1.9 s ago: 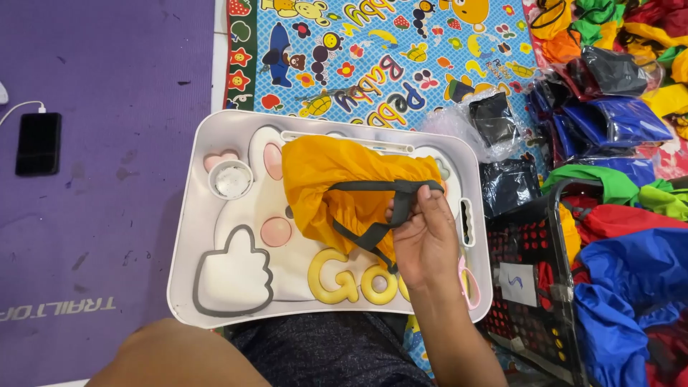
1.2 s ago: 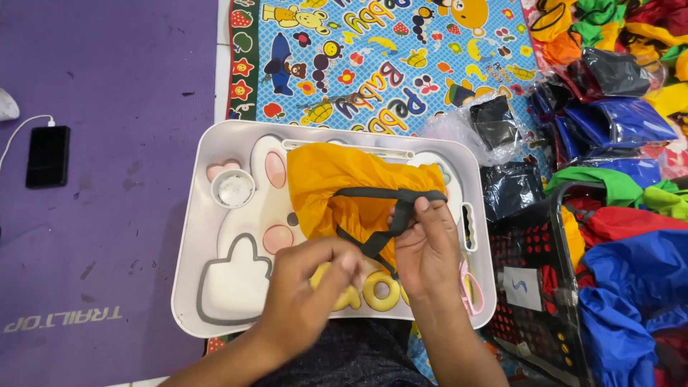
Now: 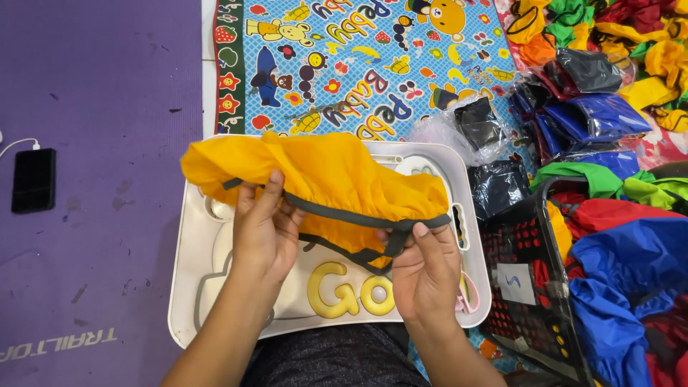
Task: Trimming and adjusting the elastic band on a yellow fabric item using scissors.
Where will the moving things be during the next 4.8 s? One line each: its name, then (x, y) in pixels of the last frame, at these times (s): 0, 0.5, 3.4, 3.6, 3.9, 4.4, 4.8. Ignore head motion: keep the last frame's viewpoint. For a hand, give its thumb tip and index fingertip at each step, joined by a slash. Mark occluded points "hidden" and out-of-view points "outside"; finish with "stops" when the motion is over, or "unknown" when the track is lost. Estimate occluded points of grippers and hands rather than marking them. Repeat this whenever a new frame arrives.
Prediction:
yellow fabric cover with dark elastic band: (323, 188) (317, 192) (315, 198) (310, 202) (333, 203) (340, 202) (353, 210)
left hand: (272, 174)/(267, 162) (291, 206)/(299, 210) unknown
right hand: (423, 228)/(423, 206) (412, 226)/(414, 216) (382, 201)/(373, 188) (377, 203)/(372, 190) (407, 204)/(406, 181) (421, 197)/(424, 187) (396, 228)/(409, 197)

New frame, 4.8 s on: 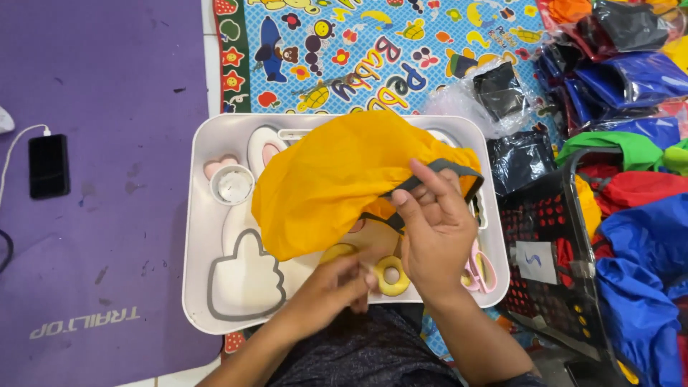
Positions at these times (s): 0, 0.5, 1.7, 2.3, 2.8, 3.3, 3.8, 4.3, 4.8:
yellow fabric cover with dark elastic band: (349, 177) (331, 177) (333, 191) (335, 189) (322, 171) (309, 189) (328, 201) (333, 200) (323, 189)
left hand: (365, 281)/(377, 266) (280, 172)/(279, 182) (231, 212)/(262, 221) (287, 219)/(312, 214) (237, 205)/(241, 195) (297, 210)/(293, 200) (289, 220)/(301, 215) (278, 222)/(289, 217) (309, 221)/(322, 213)
right hand: (397, 196)/(411, 161) (402, 191)/(406, 183) (416, 219)/(414, 216) (374, 234)/(381, 214) (448, 214)/(449, 207) (382, 240)/(415, 212) (428, 224)/(435, 228) (440, 227)/(446, 235) (397, 230)/(411, 207)

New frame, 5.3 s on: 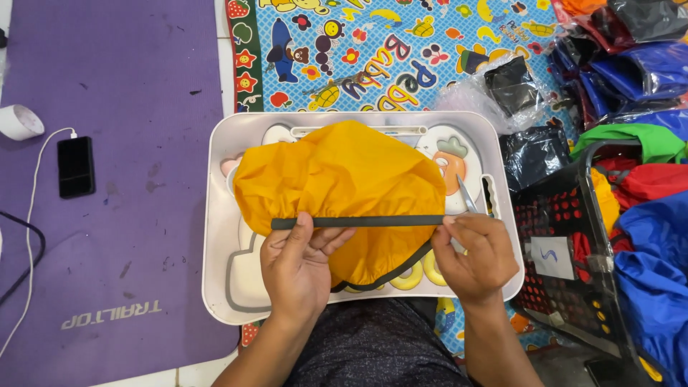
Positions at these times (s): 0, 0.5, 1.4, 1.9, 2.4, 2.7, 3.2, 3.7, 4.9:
yellow fabric cover with dark elastic band: (342, 199) (344, 191) (360, 191) (351, 198) (349, 198) (351, 206) (381, 213) (375, 213) (389, 218)
left hand: (303, 217)/(321, 217) (303, 217)/(309, 216) (320, 219)/(338, 208) (327, 211)/(343, 208) (342, 214)/(365, 211) (385, 256)/(390, 263) (379, 216)/(380, 195) (375, 215)/(387, 213) (377, 240)/(390, 236)
right hand: (442, 223)/(450, 224) (456, 221)/(463, 217) (473, 223)/(475, 217) (447, 212)/(457, 201) (386, 215)/(382, 210) (403, 215)/(398, 207) (412, 219)/(409, 216) (374, 239)/(406, 214) (393, 206)/(389, 199)

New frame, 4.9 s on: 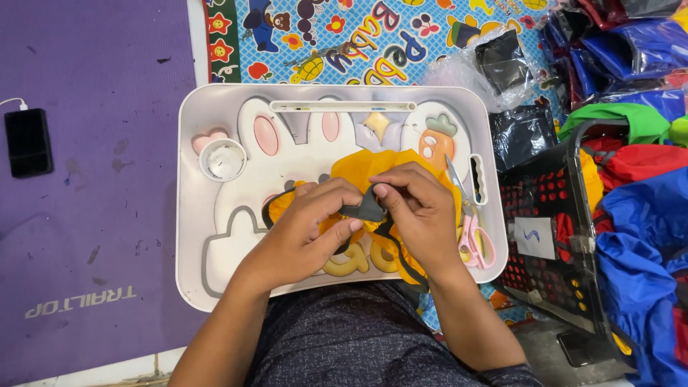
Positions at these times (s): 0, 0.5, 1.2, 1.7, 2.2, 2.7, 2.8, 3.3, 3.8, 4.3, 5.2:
yellow fabric cover with dark elastic band: (371, 199) (370, 210) (367, 210) (365, 215) (365, 218) (369, 219) (370, 221) (378, 231) (379, 226) (375, 218) (367, 212)
pink-handled scissors: (468, 215) (468, 215) (468, 215) (468, 215) (468, 215) (468, 215) (468, 215) (468, 215) (465, 209) (474, 218) (421, 242)
left hand: (358, 221)/(372, 217) (368, 223)/(367, 213) (361, 214)/(360, 215) (366, 220)/(359, 221) (370, 223)/(362, 223) (367, 222)/(360, 221) (366, 222)/(360, 219) (365, 221)/(364, 211) (355, 204)/(351, 204) (351, 201)/(344, 178) (349, 218)/(334, 185)
right hand: (375, 186)/(371, 178) (374, 194)/(364, 192) (372, 206)/(367, 209) (376, 209)/(369, 211) (373, 209)/(370, 212) (381, 203)/(375, 213) (388, 200)/(379, 210) (445, 202)/(438, 202) (468, 248)/(474, 241) (488, 262)/(477, 244) (443, 298)/(443, 258)

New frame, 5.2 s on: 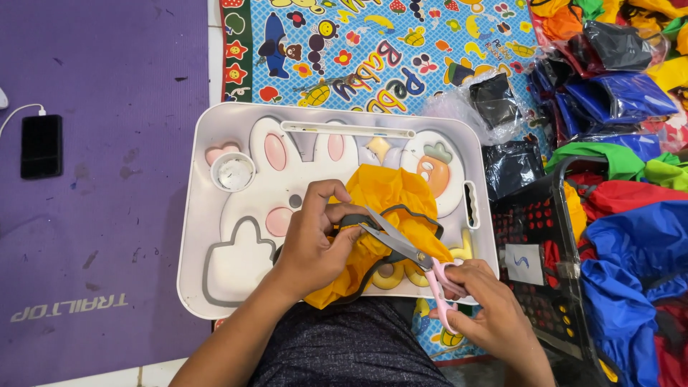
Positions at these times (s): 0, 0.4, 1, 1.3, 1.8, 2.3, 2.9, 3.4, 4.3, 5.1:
pink-handled scissors: (421, 260) (420, 261) (444, 259) (429, 266) (424, 269) (422, 264) (417, 265) (417, 266) (418, 264) (419, 259)
left hand: (355, 233)/(344, 201) (354, 236)/(344, 201) (351, 235)/(340, 202) (351, 235)/(341, 203) (350, 235)/(339, 207) (349, 233)/(338, 206) (347, 240)/(344, 202) (351, 241)/(348, 202) (355, 225)/(364, 211) (359, 232)/(365, 217)
right hand: (440, 317)/(442, 278) (440, 315)/(441, 282) (445, 306)/(448, 283) (437, 322)/(448, 281) (438, 325)/(443, 291) (442, 314)/(444, 286) (438, 319)/(436, 281) (440, 320)/(437, 286) (426, 315)/(435, 280) (427, 301)/(440, 278)

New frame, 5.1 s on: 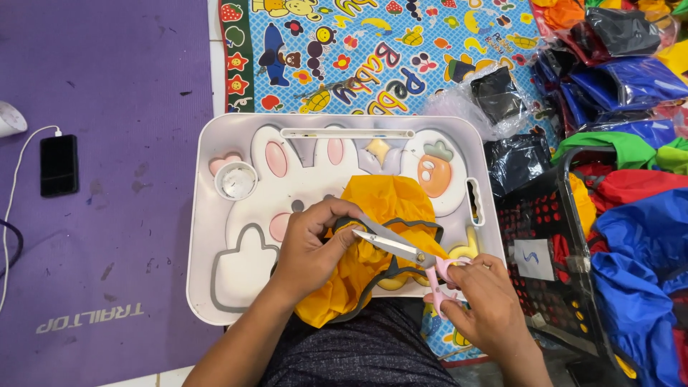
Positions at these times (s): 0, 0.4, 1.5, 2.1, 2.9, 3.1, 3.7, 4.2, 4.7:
yellow fabric cover with dark elastic band: (371, 242) (371, 242) (379, 230) (378, 229) (383, 233) (382, 234) (386, 228) (385, 225) (393, 225)
pink-handled scissors: (421, 258) (423, 257) (492, 224) (469, 240) (472, 239) (468, 238) (479, 251) stops
left hand: (358, 233)/(363, 218) (359, 231)/(362, 219) (366, 236)/(359, 204) (370, 238)/(371, 220) (366, 245)/(374, 220) (373, 245)/(373, 222) (375, 250)/(381, 225) (371, 237)/(382, 227) (359, 234)/(359, 254)
right hand: (432, 299)/(444, 276) (439, 296)/(444, 277) (499, 276)/(512, 256) (477, 280)/(489, 268) (484, 281)/(493, 274) (481, 286)/(492, 276) (394, 249)/(409, 233) (392, 244)/(401, 235) (390, 256)/(407, 267)

